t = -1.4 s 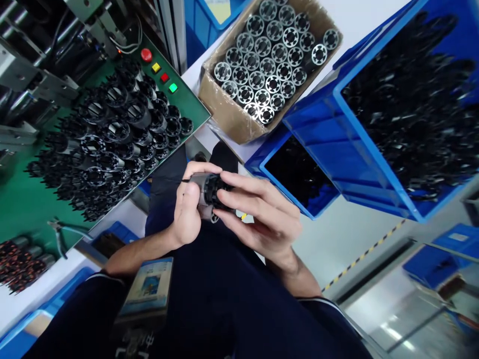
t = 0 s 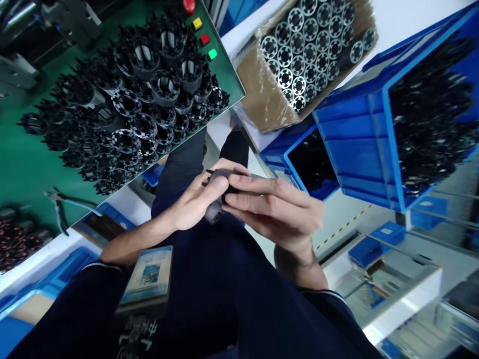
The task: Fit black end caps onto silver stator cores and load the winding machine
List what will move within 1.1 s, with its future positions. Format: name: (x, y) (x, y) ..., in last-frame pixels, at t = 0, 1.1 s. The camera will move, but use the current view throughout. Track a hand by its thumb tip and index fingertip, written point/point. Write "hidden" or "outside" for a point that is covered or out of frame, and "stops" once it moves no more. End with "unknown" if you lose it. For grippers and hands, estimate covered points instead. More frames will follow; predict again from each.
silver stator core: (219, 182) (255, 175)
silver stator core: (213, 211) (250, 204)
black plastic end cap: (231, 186) (263, 176)
left hand: (230, 179)/(246, 182) (257, 151)/(266, 166)
right hand: (224, 210)/(232, 194) (255, 222)/(268, 214)

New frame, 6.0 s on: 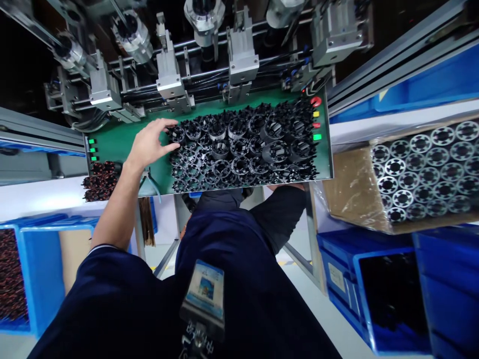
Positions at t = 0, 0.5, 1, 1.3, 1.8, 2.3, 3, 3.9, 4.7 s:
silver stator core: hidden hidden outside outside outside outside (394, 240) (381, 257) (354, 222)
silver stator core: hidden hidden outside outside outside (477, 212) (357, 262) (349, 278) (340, 255)
black pronged end cap: hidden hidden hidden hidden hidden outside outside (433, 289) (377, 236)
black pronged end cap: hidden hidden hidden hidden hidden hidden outside outside (384, 288)
left hand: (183, 143)/(176, 124) (188, 140)/(174, 124) (302, 157)/(310, 120) (406, 146)/(419, 141) outside outside outside/(425, 233) (434, 270)/(418, 247) (403, 230)/(377, 226)

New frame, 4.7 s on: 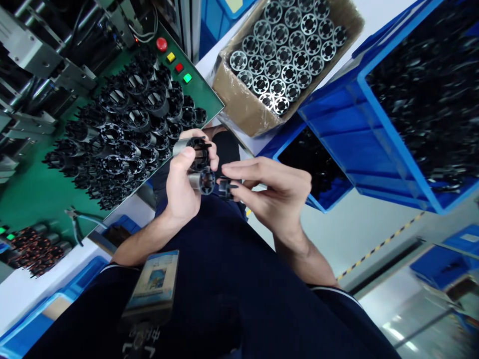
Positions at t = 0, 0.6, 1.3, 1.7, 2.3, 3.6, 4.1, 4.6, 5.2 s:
silver stator core: (186, 152) (194, 148) (202, 155) (200, 156) (200, 156) hidden (206, 173) (204, 176) (226, 180)
silver stator core: (202, 182) (202, 179) (205, 184) (206, 185) (202, 180) hidden (204, 192) (202, 196) (218, 202)
black pronged end cap: (199, 153) (205, 149) (212, 155) (211, 155) (208, 152) hidden hidden hidden hidden
black pronged end cap: (225, 186) (217, 181) (219, 184) (219, 183) (214, 178) hidden hidden hidden hidden
left hand: (194, 138)/(204, 143) (194, 134)/(207, 138) (196, 137)/(212, 144) (193, 139)/(211, 142) (190, 129)/(210, 146) unknown
right hand: (222, 182)/(218, 177) (210, 199)/(214, 166) (215, 202)/(217, 177) (217, 201)/(217, 185) (212, 195)/(211, 175) (252, 185)/(253, 175) (310, 179)/(315, 177) (326, 181)/(322, 172) (249, 195)/(263, 173)

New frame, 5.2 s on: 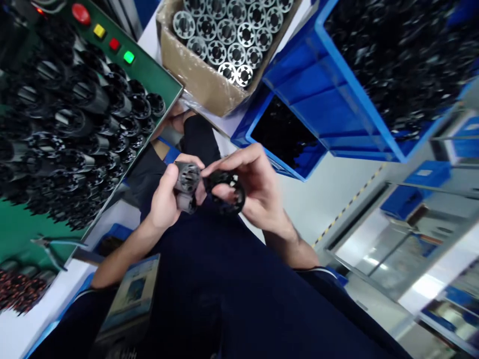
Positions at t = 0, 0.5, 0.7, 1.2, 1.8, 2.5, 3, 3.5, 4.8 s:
silver stator core: (187, 178) (180, 187) (180, 188) (182, 184) (180, 186) (154, 167) (153, 165) hidden (38, 195)
silver stator core: (186, 202) (182, 215) (183, 217) (186, 211) (187, 215) (168, 195) (168, 192) (165, 190) hidden
black plastic end cap: (213, 183) (192, 187) (191, 189) (194, 184) (193, 182) (164, 166) (159, 164) hidden hidden
black plastic end cap: (228, 195) (213, 195) (216, 195) (214, 183) (208, 191) (182, 193) (177, 190) hidden hidden
left hand: (174, 157)/(199, 171) (170, 176)/(198, 171) (174, 173)/(204, 173) (180, 173)/(197, 161) (193, 183)/(199, 173) (135, 151)/(172, 151) (134, 147)/(169, 148) (181, 186)/(195, 164) (59, 188)/(40, 184)
right hand: (212, 191)/(223, 163) (193, 194)/(194, 174) (196, 195)/(199, 180) (195, 184)/(200, 170) (197, 186)/(199, 173) (185, 211)/(182, 183) (169, 206)/(171, 181) (160, 243)/(128, 167) (179, 213)/(166, 205)

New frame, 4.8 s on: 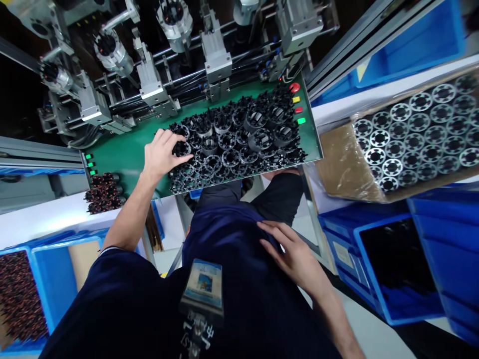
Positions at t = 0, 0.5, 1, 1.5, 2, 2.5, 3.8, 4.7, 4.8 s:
silver stator core: hidden hidden hidden hidden hidden hidden (408, 155) (344, 221) (360, 229)
silver stator core: hidden hidden hidden hidden hidden hidden (384, 179) (334, 246) (350, 256)
black pronged end cap: hidden hidden hidden hidden hidden hidden outside outside (460, 273)
left hand: (197, 155)/(183, 142) (197, 153)/(184, 140) (185, 157)/(162, 137) (185, 158)/(169, 141) (162, 144)/(153, 133) (312, 177)/(316, 164) (397, 182)/(400, 158) (369, 210)/(342, 218) (395, 215)/(366, 220)

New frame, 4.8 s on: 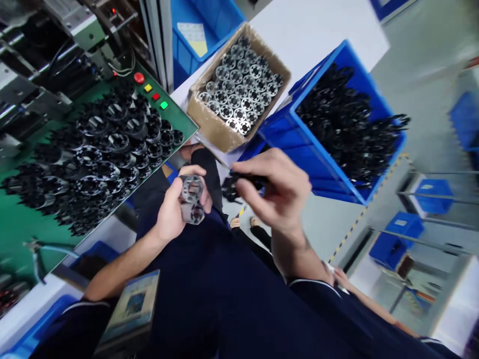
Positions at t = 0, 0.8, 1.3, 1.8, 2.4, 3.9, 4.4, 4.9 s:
silver stator core: (192, 188) (188, 197) (178, 191) (162, 183) (163, 184) (187, 203) (179, 196) (173, 194)
silver stator core: (194, 212) (190, 220) (185, 215) (175, 206) (172, 208) (189, 220) (181, 211) (177, 210)
black pronged end cap: (232, 187) (199, 201) (190, 190) (171, 179) (174, 182) hidden hidden hidden
black pronged end cap: (257, 183) (221, 199) (233, 182) (192, 201) (188, 205) hidden hidden hidden
left hand: (186, 172)/(204, 176) (187, 192)/(207, 176) (186, 185)/(195, 178) (137, 167)/(172, 169) (147, 171)/(177, 171) (182, 194)/(193, 196) (174, 188)/(186, 189) (169, 188)/(179, 188)
right hand: (242, 173)/(239, 164) (202, 194)/(199, 191) (219, 184)/(211, 182) (188, 221)/(196, 211) (182, 224)/(185, 197) (254, 171)/(254, 169) (256, 179)/(257, 173) (261, 179)/(259, 178)

